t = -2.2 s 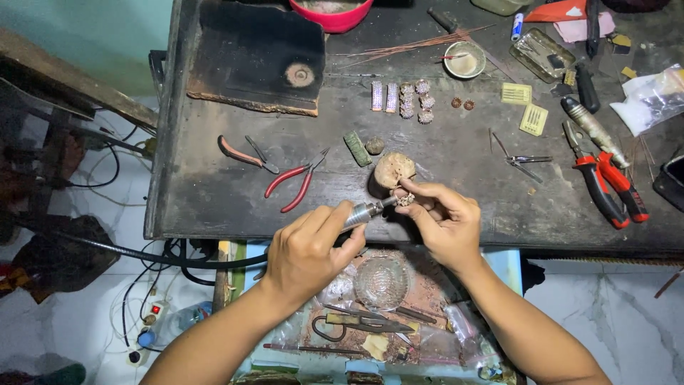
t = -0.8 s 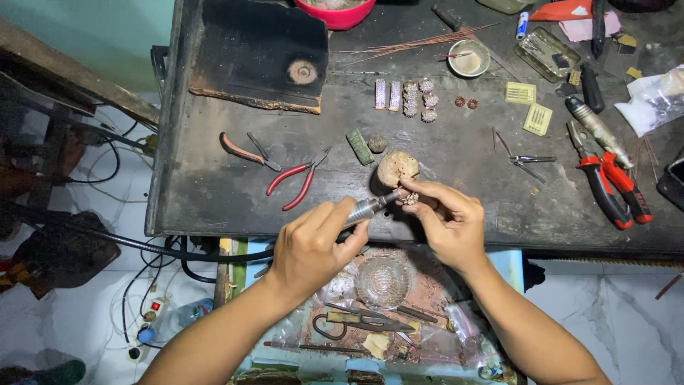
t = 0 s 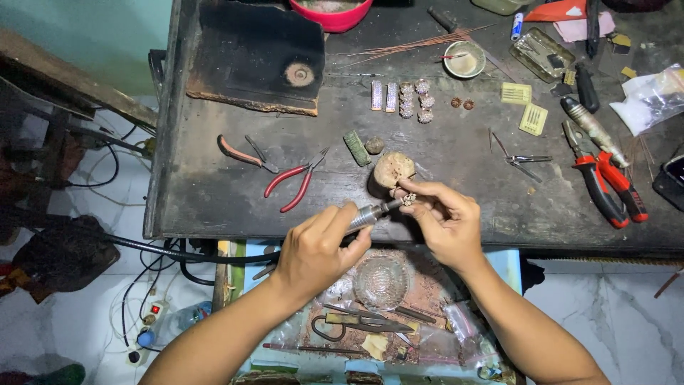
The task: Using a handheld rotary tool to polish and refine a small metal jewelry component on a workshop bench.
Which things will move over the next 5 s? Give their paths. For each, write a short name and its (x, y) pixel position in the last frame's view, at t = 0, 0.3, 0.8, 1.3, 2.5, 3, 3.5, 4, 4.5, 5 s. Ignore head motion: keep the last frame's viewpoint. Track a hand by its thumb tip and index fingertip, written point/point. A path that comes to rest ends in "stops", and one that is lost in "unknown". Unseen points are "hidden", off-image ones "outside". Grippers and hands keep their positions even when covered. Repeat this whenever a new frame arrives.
silver rotary tool handpiece: (361, 218) (360, 216) (358, 219) (360, 221) (360, 221) (363, 223) (348, 210) (360, 216) stops
left hand: (368, 226)/(357, 213) (370, 226)/(360, 214) (364, 226)/(356, 212) (367, 230)/(354, 220) (367, 229)/(355, 215) (370, 232)/(358, 219) (358, 219)/(346, 204) (363, 227)/(357, 207) (361, 228)/(355, 208) (359, 228)/(352, 211)
right hand: (404, 203)/(407, 184) (408, 201)/(406, 184) (407, 201)/(399, 185) (399, 206)/(396, 190) (411, 207)/(414, 196) (413, 205)/(418, 195) (415, 204)/(419, 192) (408, 209)/(415, 190) stops

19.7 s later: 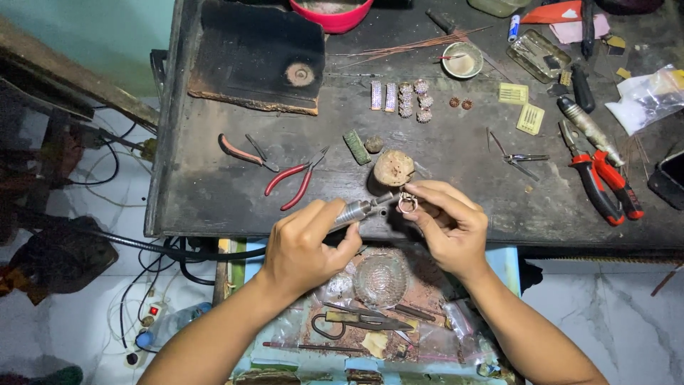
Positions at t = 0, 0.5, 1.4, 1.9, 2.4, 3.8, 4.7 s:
right hand: (409, 207)/(411, 189) (407, 205)/(408, 189) (403, 210)/(409, 192) (400, 212)/(410, 196) (403, 212)/(412, 195) (409, 200)/(412, 194) (399, 207)/(408, 215)

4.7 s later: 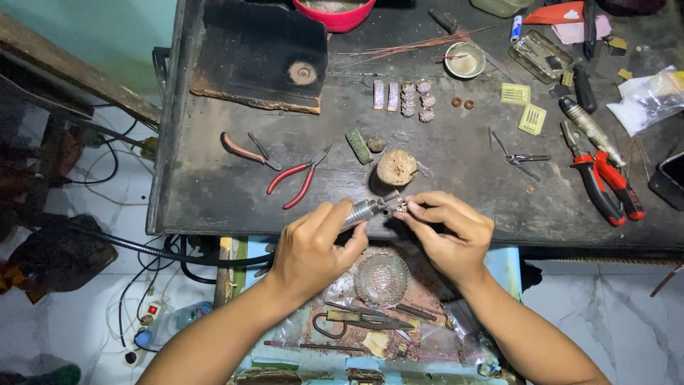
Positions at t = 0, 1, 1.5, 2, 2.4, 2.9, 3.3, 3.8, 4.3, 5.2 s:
silver rotary tool handpiece: (358, 213) (359, 217) (359, 214) (361, 217) (359, 217) (348, 203) (349, 206) (350, 206) (360, 219) (359, 216)
left hand: (363, 223)/(355, 209) (365, 226)/(355, 213) (364, 224)/(355, 211) (365, 227)/(355, 212) (363, 226)/(354, 213) (353, 213)/(343, 200) (356, 215)/(346, 201) (354, 215)/(346, 202) (363, 227)/(357, 215) (364, 226)/(354, 216)
right hand: (401, 207)/(410, 215) (403, 207)/(409, 218) (402, 206)/(409, 215) (400, 207)/(408, 214) (403, 206)/(407, 216) (403, 206)/(411, 205) (405, 210)/(417, 193) (399, 210)/(408, 200) (401, 211)/(406, 210) (400, 210)/(405, 209)

